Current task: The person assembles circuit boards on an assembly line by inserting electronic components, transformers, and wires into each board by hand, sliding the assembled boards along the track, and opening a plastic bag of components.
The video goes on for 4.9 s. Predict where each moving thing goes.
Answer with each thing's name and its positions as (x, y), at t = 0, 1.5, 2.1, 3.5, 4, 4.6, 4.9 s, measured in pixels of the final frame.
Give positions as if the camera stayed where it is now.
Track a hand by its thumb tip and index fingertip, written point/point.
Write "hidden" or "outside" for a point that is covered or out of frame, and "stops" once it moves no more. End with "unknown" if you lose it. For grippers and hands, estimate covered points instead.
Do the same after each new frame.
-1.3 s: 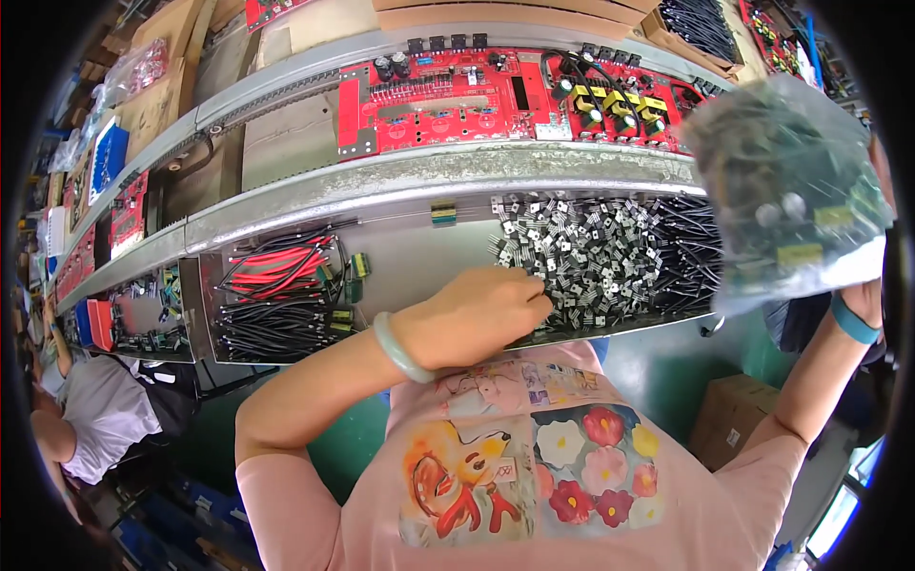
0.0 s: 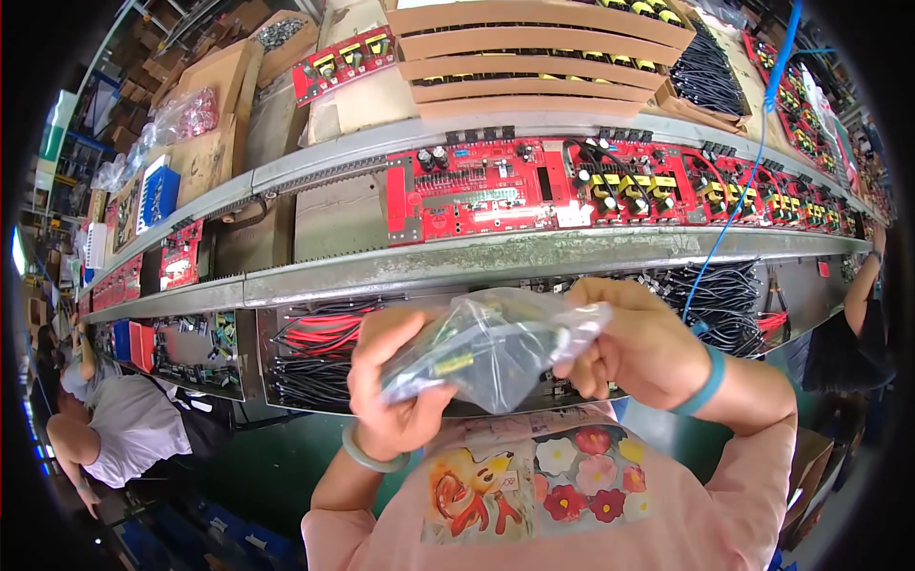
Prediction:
clear plastic bag of capacitors: (493, 347) (550, 301) (529, 317) (511, 308) (477, 323) (493, 368) (422, 347)
left hand: (452, 376)/(414, 322) (555, 337)/(527, 342) (509, 326)/(524, 287) (494, 386)/(454, 278) (544, 413)/(515, 319) (417, 397)/(476, 362) (417, 408)/(349, 350)
right hand: (579, 308)/(562, 313) (547, 274)/(573, 256) (541, 324)/(556, 320) (552, 375)/(540, 283) (551, 385)/(499, 307) (471, 275)/(488, 304) (463, 229)/(460, 275)

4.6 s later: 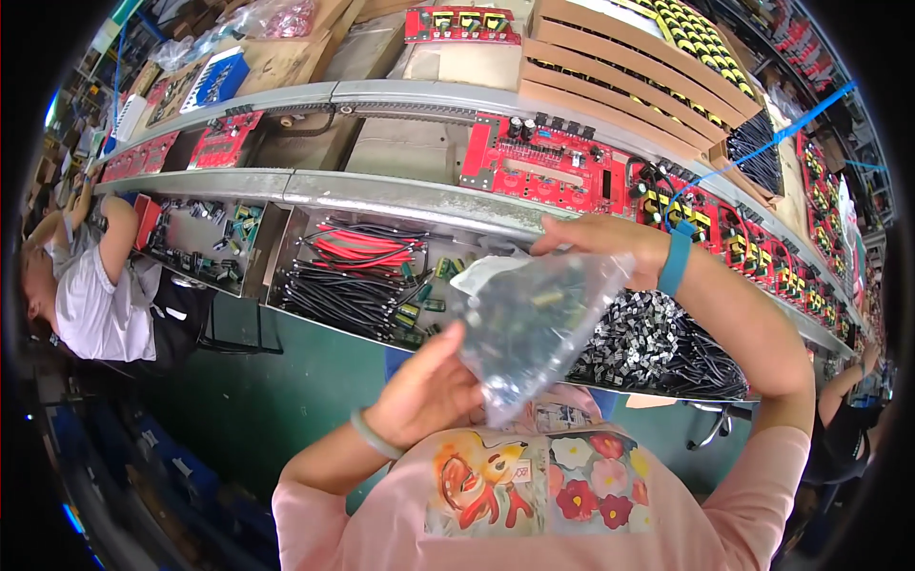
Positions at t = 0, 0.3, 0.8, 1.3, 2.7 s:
clear plastic bag of capacitors: (532, 323) (475, 279) (466, 240) (438, 235) (441, 244)
left hand: (463, 321)/(516, 314) (450, 338)/(399, 259) (405, 221)/(425, 204) (343, 217)/(357, 196) (408, 297)/(407, 279)
right hand: (540, 229)/(534, 270) (552, 185)/(521, 233) (546, 282)/(541, 278) (537, 268)/(549, 310) (536, 277)/(552, 320)

